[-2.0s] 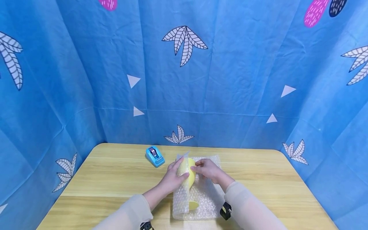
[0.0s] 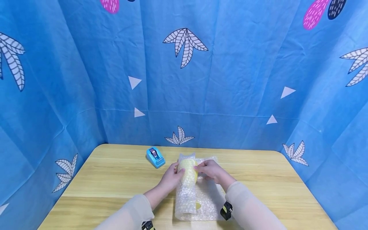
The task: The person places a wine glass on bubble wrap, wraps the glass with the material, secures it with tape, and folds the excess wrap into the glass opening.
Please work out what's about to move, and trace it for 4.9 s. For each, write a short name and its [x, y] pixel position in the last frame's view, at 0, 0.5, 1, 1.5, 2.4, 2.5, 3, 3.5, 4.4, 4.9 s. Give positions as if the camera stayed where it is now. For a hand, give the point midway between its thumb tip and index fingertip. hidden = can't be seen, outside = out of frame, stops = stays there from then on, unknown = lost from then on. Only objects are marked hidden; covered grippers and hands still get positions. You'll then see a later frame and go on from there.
yellow wine glass: [189, 180] [189, 180] [191, 180] [192, 181] [195, 180] [195, 180] stops
left hand: [178, 166] [180, 167] [181, 166] [183, 167] [186, 166] [186, 166] [185, 167] [188, 167] stops
right hand: [193, 170] [194, 171] [196, 172] [199, 171] [202, 171] [202, 171] [202, 172] [200, 168] stops

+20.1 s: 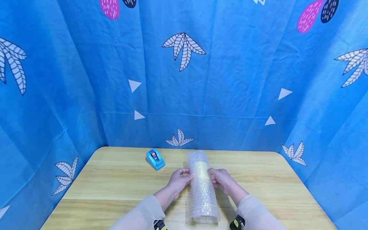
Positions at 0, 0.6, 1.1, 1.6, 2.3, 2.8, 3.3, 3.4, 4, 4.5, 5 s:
right hand: [208, 174] [210, 176] [208, 176] [207, 176] [205, 174] [205, 174] [203, 175] [202, 175] [206, 175] [203, 176] [200, 178]

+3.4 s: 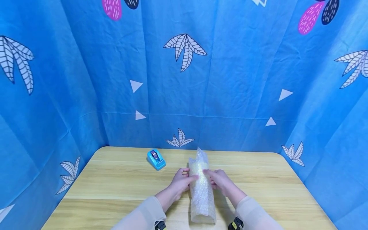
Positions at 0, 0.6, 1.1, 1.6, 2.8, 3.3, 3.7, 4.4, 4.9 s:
left hand: [192, 173] [192, 174] [192, 173] [192, 174] [191, 175] [187, 175] [167, 163] [150, 160] [153, 161]

